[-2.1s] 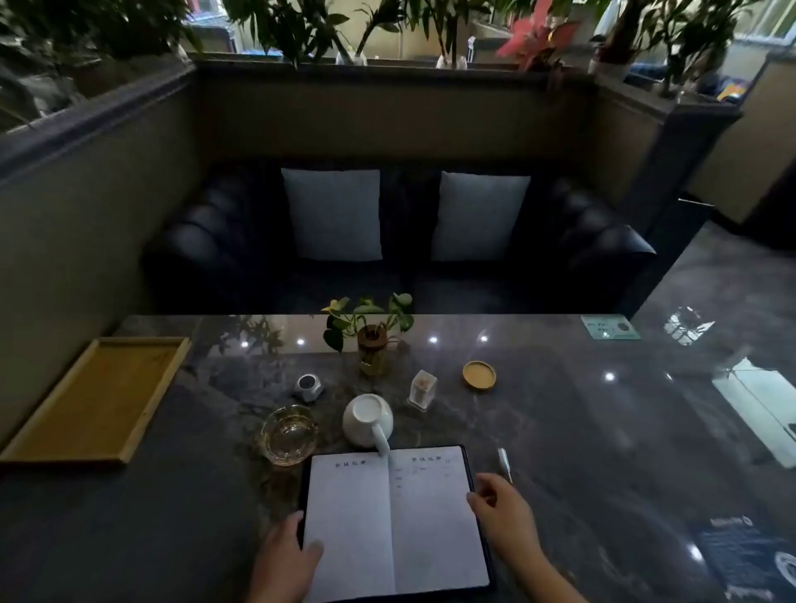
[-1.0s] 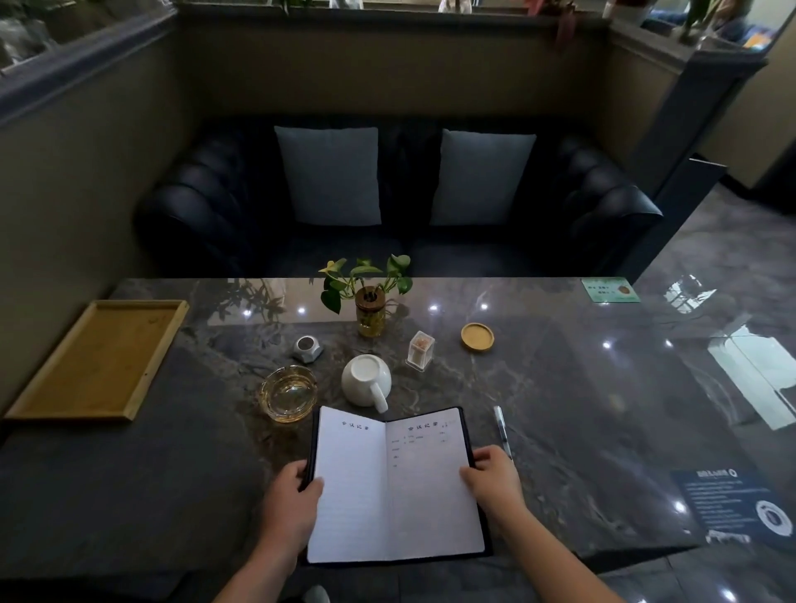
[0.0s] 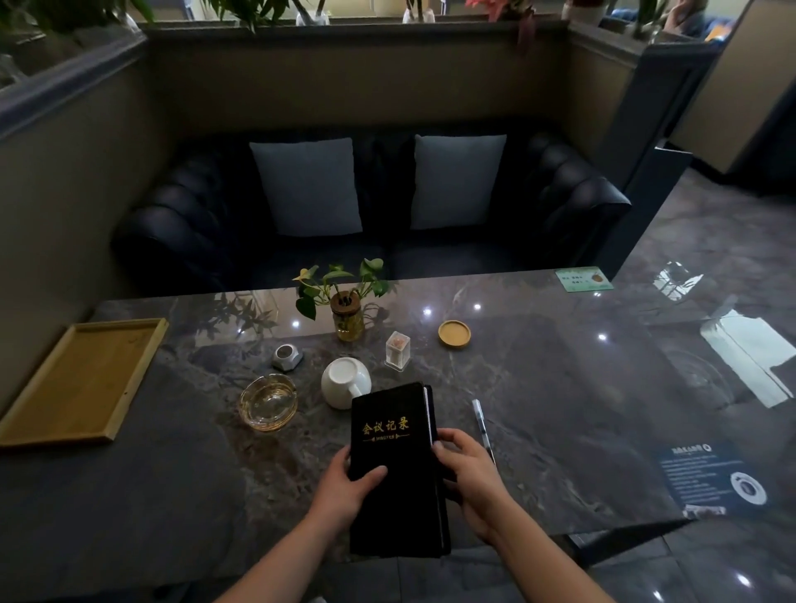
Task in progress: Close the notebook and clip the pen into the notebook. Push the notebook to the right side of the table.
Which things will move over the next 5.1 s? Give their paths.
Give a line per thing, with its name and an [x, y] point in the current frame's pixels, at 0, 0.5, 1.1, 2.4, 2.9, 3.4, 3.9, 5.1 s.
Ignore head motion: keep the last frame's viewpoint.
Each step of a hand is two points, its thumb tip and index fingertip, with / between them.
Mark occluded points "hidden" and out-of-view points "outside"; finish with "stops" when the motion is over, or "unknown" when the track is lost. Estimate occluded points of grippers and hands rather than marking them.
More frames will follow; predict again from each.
black notebook: [398, 470] [398, 453] [404, 452] [405, 452] [402, 454] [402, 455] [400, 458] [410, 455]
pen with white cap: [484, 433] [484, 433] [484, 433] [449, 351] [404, 380] [408, 385] [389, 392] hidden
left hand: [386, 473]/[360, 446] [367, 436]/[348, 375] [377, 414]/[384, 385] [370, 426]/[380, 404] [373, 417]/[382, 401] [373, 427]/[380, 400] [376, 424]/[380, 398] [381, 424]/[384, 388]
right hand: [431, 446]/[424, 440] [424, 450]/[422, 424] [436, 445]/[431, 423] [447, 361]/[453, 312] [414, 374]/[399, 354] [408, 382]/[405, 373] [395, 404]/[386, 381] [432, 428]/[432, 419]

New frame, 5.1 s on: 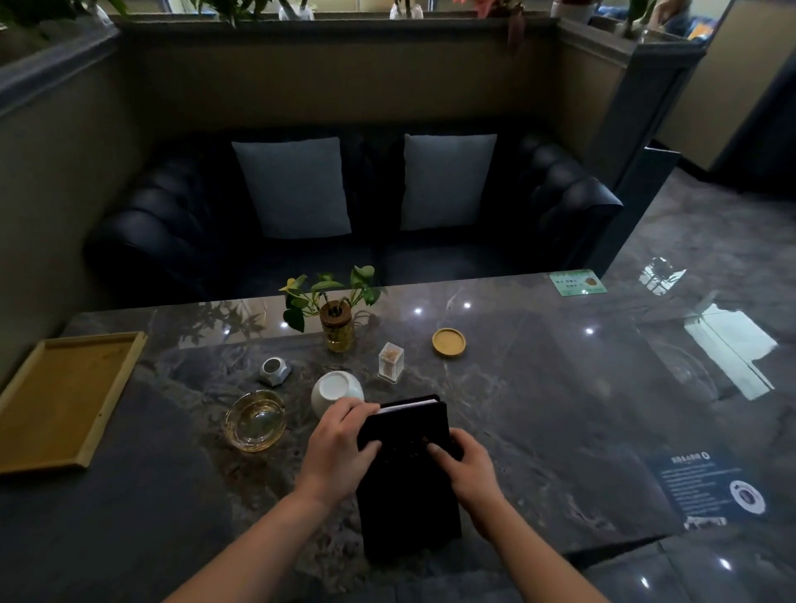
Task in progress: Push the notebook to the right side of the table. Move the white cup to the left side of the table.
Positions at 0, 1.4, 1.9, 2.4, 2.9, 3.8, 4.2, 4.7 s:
black notebook: [407, 479] [588, 421] [625, 385] [633, 378] stops
white cup: [337, 390] [337, 390] [337, 390] [337, 390] [337, 390] [335, 396] [337, 394] [351, 400]
left hand: [376, 447]/[378, 408] [508, 418]/[495, 387] [506, 424]/[493, 395] [506, 425]/[493, 394] [486, 426]/[478, 392] [313, 500]/[308, 463] [314, 501]/[309, 466] [326, 441]/[317, 442]
right hand: [429, 448]/[429, 438] [553, 440]/[569, 405] [591, 395]/[607, 365] [597, 388]/[613, 360] [545, 394]/[555, 374] [341, 421]/[356, 417] [352, 410]/[359, 417] [350, 434]/[345, 440]

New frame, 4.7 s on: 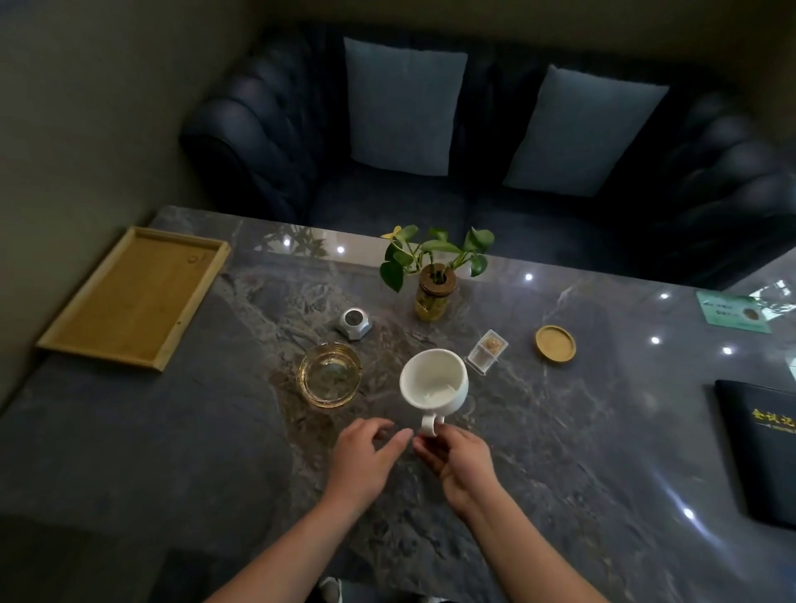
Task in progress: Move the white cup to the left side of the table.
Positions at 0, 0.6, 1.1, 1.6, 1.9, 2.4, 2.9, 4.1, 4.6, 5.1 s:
white cup: [434, 383] [422, 393] [414, 402] [313, 433] [232, 446] [168, 435] [177, 423] [73, 391] [36, 386] [25, 385]
left hand: [406, 429]/[392, 422] [416, 431]/[413, 434] [402, 443]/[399, 447] [308, 490]/[304, 487] [236, 504]/[232, 499] [183, 479]/[177, 477] [200, 468]/[182, 466] [110, 453]/[71, 447] stops
right hand: [430, 425]/[422, 428] [413, 436]/[402, 444] [427, 464]/[450, 428] [381, 470]/[393, 431] [305, 506]/[298, 468] [252, 484]/[259, 438] [257, 479]/[260, 440] [96, 398]/[95, 409] [59, 391]/[67, 403] [45, 391]/[50, 397]

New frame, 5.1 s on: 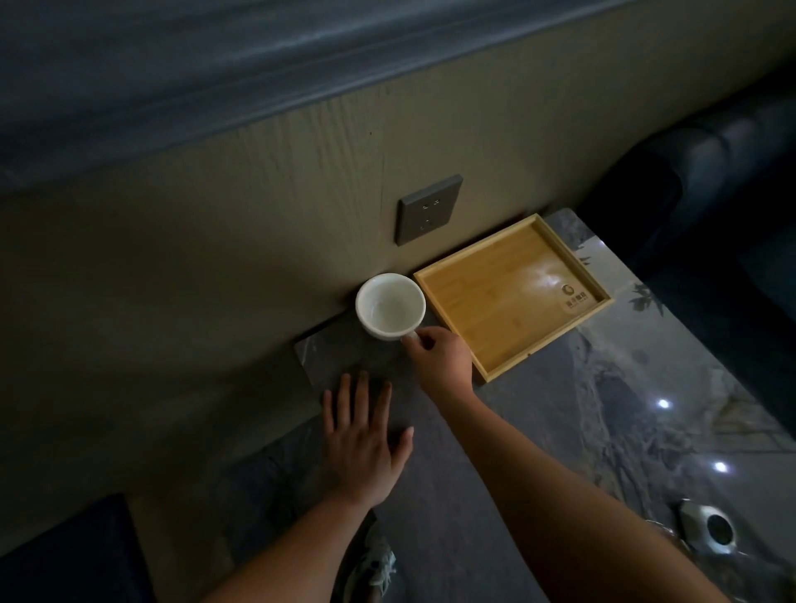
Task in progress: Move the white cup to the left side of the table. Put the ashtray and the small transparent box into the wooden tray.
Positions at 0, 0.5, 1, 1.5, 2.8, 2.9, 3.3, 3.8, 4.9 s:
glass ashtray: [665, 533] [665, 533] [665, 533] [665, 533] [648, 574] [648, 573] [620, 555] [533, 371] [477, 290]
small transparent box: outside outside outside outside outside outside outside [689, 505] [615, 387]
left hand: [409, 429]/[382, 384] [410, 443]/[392, 393] [551, 575]/[570, 516] outside/[681, 551] outside/[682, 534] outside/[680, 535] outside/[645, 512] [553, 426]/[547, 334] [497, 324]/[485, 260]
right hand: [408, 333]/[407, 340] [465, 397]/[471, 385] outside/[664, 589] outside outside outside outside [652, 513]/[681, 504] [587, 397]/[611, 387]

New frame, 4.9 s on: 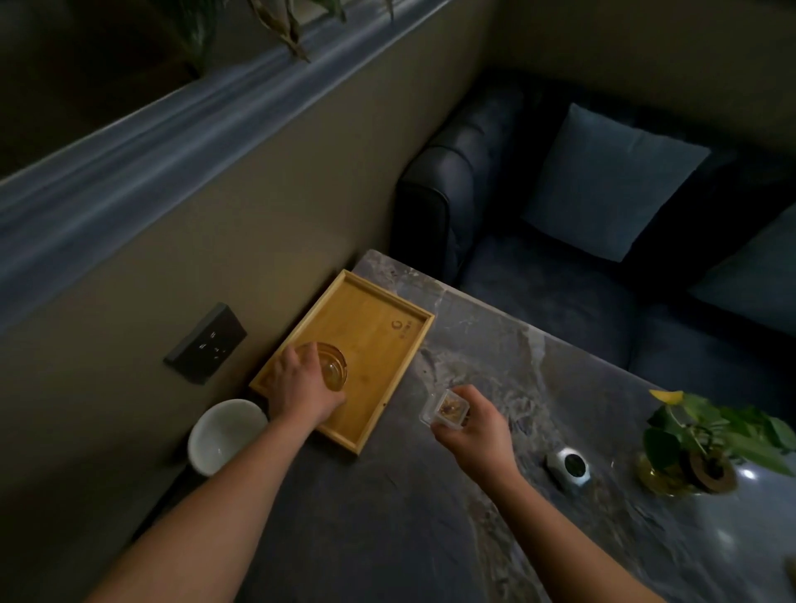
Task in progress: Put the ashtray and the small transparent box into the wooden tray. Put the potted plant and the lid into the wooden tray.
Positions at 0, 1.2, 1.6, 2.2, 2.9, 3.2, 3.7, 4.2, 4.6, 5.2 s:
small transparent box: [448, 409] [415, 320] stops
round wooden lid: outside outside outside outside outside outside outside outside outside [775, 568]
left hand: [347, 392]/[311, 339] [381, 443]/[375, 407] [382, 443]/[375, 407] [382, 444]/[374, 406] [381, 445]/[373, 408] [393, 457]/[382, 406] [512, 542]/[519, 487] [585, 515]/[575, 463] [600, 496]/[586, 438] [698, 501]/[658, 458]
right hand: [434, 427]/[445, 410] [407, 336]/[415, 317] [400, 327]/[407, 312] [404, 326]/[419, 311] [425, 354]/[442, 329] [473, 395]/[488, 375] [636, 539]/[644, 525] outside outside [759, 570]/outside

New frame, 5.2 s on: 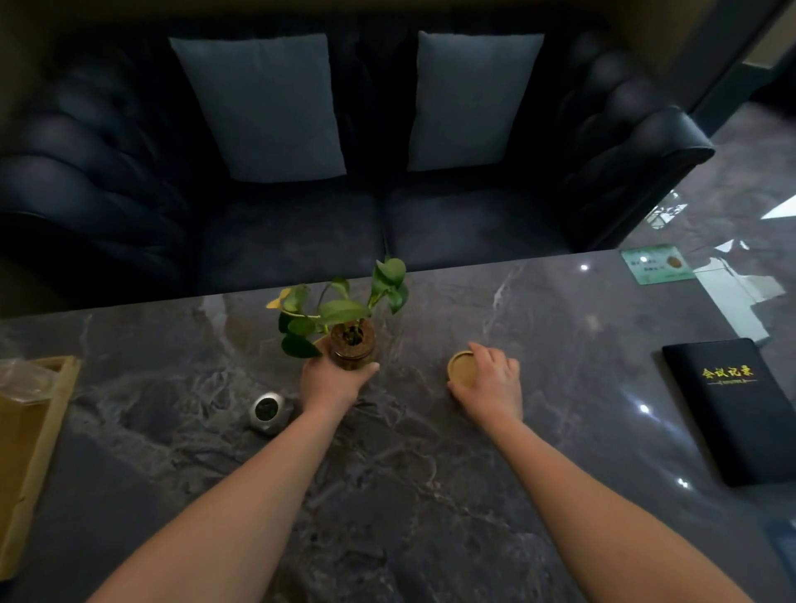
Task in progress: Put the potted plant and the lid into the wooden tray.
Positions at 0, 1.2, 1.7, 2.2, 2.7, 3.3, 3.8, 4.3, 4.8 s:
small potted plant in glass jar: [351, 346] [116, 435] outside outside outside outside outside outside outside
round wooden lid: [468, 369] [283, 417] [45, 467] outside outside outside outside outside hidden
left hand: [379, 365]/[346, 348] [176, 447]/[133, 433] outside outside outside outside outside outside outside
right hand: [450, 383]/[473, 346] [275, 436]/[289, 382] [58, 489]/[75, 429] outside outside outside outside [73, 424]/[70, 403] [97, 423]/[127, 384]

